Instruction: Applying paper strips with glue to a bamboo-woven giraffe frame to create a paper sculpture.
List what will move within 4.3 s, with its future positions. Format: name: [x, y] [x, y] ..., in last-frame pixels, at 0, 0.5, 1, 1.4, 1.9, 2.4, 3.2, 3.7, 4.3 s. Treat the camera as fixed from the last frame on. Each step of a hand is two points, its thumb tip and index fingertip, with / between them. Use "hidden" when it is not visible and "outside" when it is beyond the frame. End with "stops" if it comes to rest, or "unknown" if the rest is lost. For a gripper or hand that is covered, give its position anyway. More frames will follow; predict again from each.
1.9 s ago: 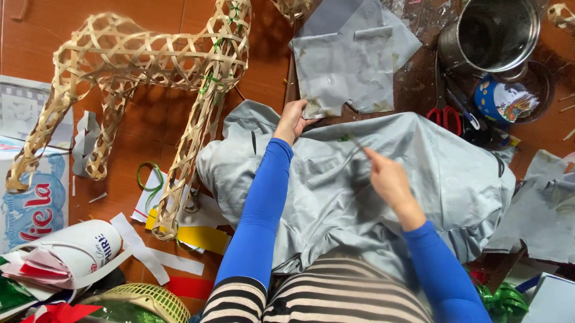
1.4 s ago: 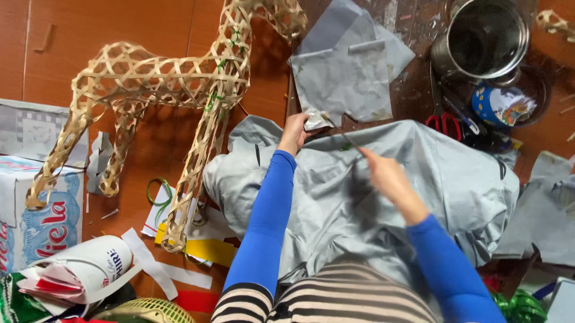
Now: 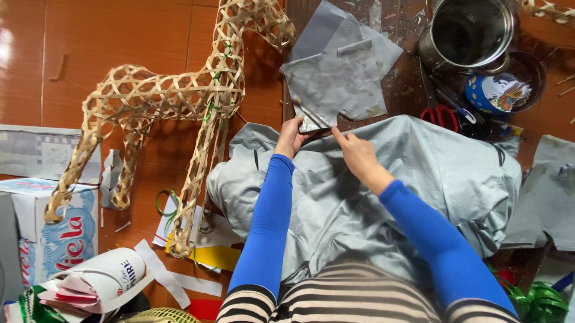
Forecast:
woven bamboo giraffe frame: [171, 95] [171, 95] [171, 95] [171, 95] [171, 95] [171, 95] [190, 122] [226, 100] [253, 99]
wooden glue brush: [316, 117] [377, 119] [418, 78] [475, 54] stops
notched gray paper sheet: [334, 88] [332, 89] [329, 86] [327, 91] [332, 84] [337, 126] [435, 69] [327, 82] [319, 73]
left hand: [301, 115]/[308, 115] [300, 117]/[306, 115] [299, 118]/[303, 115] [298, 117]/[299, 117] [289, 125]/[288, 107] [280, 124]/[283, 108] [152, 108]/[166, 115] [266, 129]/[265, 128] [296, 136]/[294, 123]
right hand: [348, 145]/[333, 127] [386, 139]/[379, 121] [422, 76]/[419, 68] [394, 83]/[385, 80] [378, 70]/[379, 56] [373, 126]/[367, 113] [431, 98]/[438, 71] [310, 113]/[310, 103] [305, 123]/[299, 113]

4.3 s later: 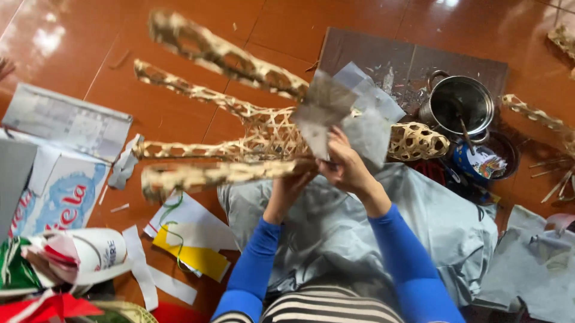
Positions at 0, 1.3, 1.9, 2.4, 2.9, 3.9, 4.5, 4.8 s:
woven bamboo giraffe frame: [280, 133] [289, 146] [289, 149] [291, 147] [291, 135] [297, 128] [296, 125] [293, 130]
notched gray paper sheet: [341, 121] [348, 149] [356, 146] [358, 141] [359, 133] [361, 124] [353, 122] [344, 120]
left hand: [310, 170]/[310, 158] [294, 128]/[296, 128] [302, 123]/[302, 119] [305, 119]/[303, 115] [318, 142]/[320, 115] [337, 126]/[339, 110] [332, 117]/[328, 118] [322, 109]/[323, 114]
right hand: [322, 158]/[319, 148] [382, 145]/[385, 144] [396, 133]/[428, 112] [344, 159]/[344, 130] [348, 150]/[341, 116] [345, 149]/[346, 112] [339, 145]/[345, 109] [340, 138]/[347, 104]

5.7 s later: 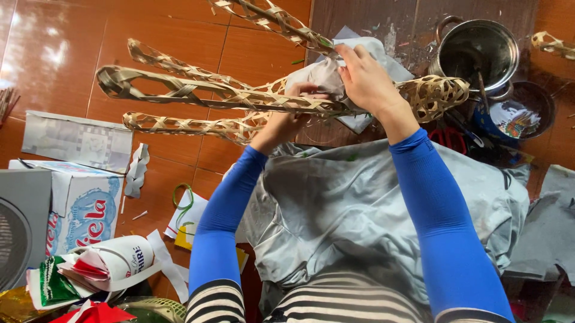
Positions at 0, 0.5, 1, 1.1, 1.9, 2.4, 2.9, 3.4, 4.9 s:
woven bamboo giraffe frame: [283, 106] [287, 107] [284, 112] [284, 111] [283, 104] [283, 121] [293, 132] [300, 131] [293, 130]
notched gray paper sheet: [331, 79] [329, 84] [328, 85] [328, 86] [331, 89] [346, 102] [368, 110] [369, 117] [342, 119]
left hand: [317, 121]/[325, 96] [343, 132]/[330, 109] [351, 133]/[336, 115] [353, 136]/[338, 116] [310, 125]/[314, 123] [341, 97]/[337, 70] [314, 88]/[303, 61] [308, 101]/[299, 73] [334, 99]/[341, 77]
right hand: [340, 68]/[338, 49] [341, 69]/[340, 47] [340, 68]/[339, 47] [340, 68]/[339, 48] [343, 85]/[341, 59] [364, 114]/[363, 92] [394, 83]/[392, 90] [386, 90]/[393, 69] [408, 83]/[392, 66]

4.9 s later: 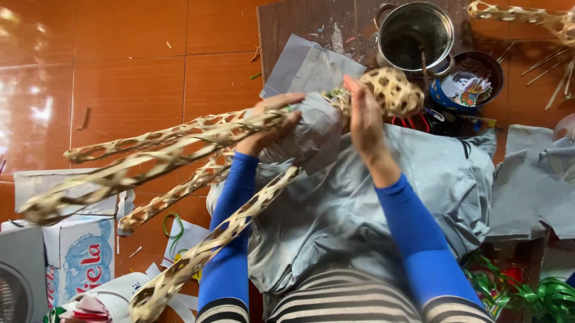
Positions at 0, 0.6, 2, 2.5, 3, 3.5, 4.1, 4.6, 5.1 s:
woven bamboo giraffe frame: [265, 148] [261, 157] [266, 161] [206, 51] [175, 95] [118, 47] [150, 48] stops
wooden glue brush: [424, 65] [424, 65] [424, 65] [424, 65] [424, 65] [424, 65] [424, 65] [424, 65] [405, 45]
notched gray paper sheet: [310, 130] [258, 88] [271, 91] [212, 102] [180, 107] [133, 68] stops
two-tone gray paper sheet: [310, 72] [310, 72] [310, 72] [310, 72] [310, 72] [310, 72] [293, 73] [305, 92] [307, 92]
left hand: [298, 113]/[300, 94] [196, 81]/[225, 52] [209, 97]/[225, 69] [102, 86]/[121, 76] [139, 114]/[164, 116] [168, 128]/[183, 120] [273, 122]/[274, 119] [289, 122]/[294, 121] [290, 123]/[291, 122]
right hand: [358, 91]/[345, 77] [298, 164]/[303, 113] [325, 123]/[371, 88] [307, 163]/[280, 154] [256, 159]/[247, 157] [213, 106]/[214, 110] [301, 112]/[303, 111] [366, 93]/[367, 78] [427, 65]/[426, 64]

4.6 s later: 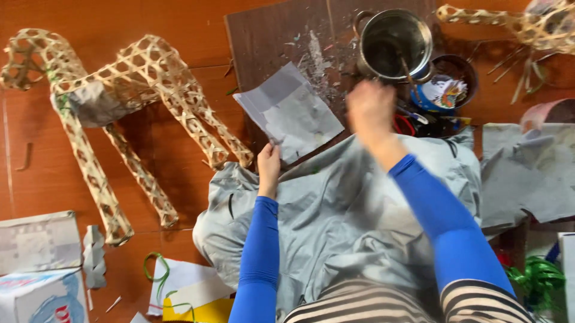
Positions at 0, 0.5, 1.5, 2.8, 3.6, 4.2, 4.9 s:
wooden glue brush: [405, 68] [390, 74] [277, 106] [348, 137] [253, 118] [389, 81] [389, 81]
two-tone gray paper sheet: [289, 113] [291, 113] [294, 111] [286, 108] [289, 107] [287, 108] [284, 101]
right hand: [354, 115]/[353, 101] [406, 85]/[404, 83] [310, 128]/[296, 114] [361, 166]/[353, 150] [285, 132]/[275, 116] [374, 95]/[367, 94] [355, 143]/[362, 140]

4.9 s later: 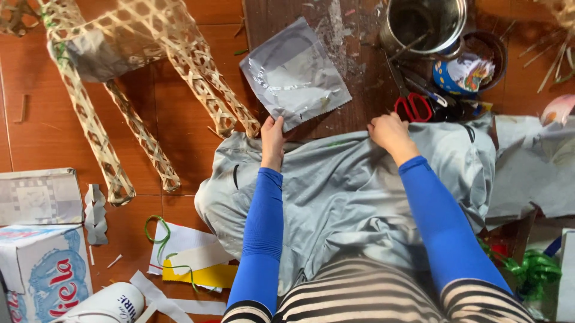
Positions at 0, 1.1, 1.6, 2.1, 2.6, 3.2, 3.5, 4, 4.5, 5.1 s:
woven bamboo giraffe frame: [126, 34] [128, 80] [166, 94] [184, 84] stops
two-tone gray paper sheet: [295, 74] [300, 196] [255, 156] [230, 155] [243, 135] [249, 133] [245, 132] [248, 131] [242, 121] [245, 126]
left hand: [280, 115]/[285, 112] [212, 141]/[212, 131] [185, 146]/[211, 131] [190, 140]/[185, 124] [208, 143]/[202, 137] [207, 130]/[207, 123] [212, 131]/[217, 126] [222, 133]/[227, 137] [225, 127]/[230, 131] [215, 125]/[212, 124]
right hand: [366, 127]/[374, 124] [316, 209]/[299, 205] [216, 117]/[219, 116] [183, 113]/[188, 109] [207, 85]/[215, 79] [221, 70]/[223, 59] [199, 72]/[208, 69] [211, 57]/[224, 57] [212, 104]/[210, 71] [218, 103]/[258, 68]

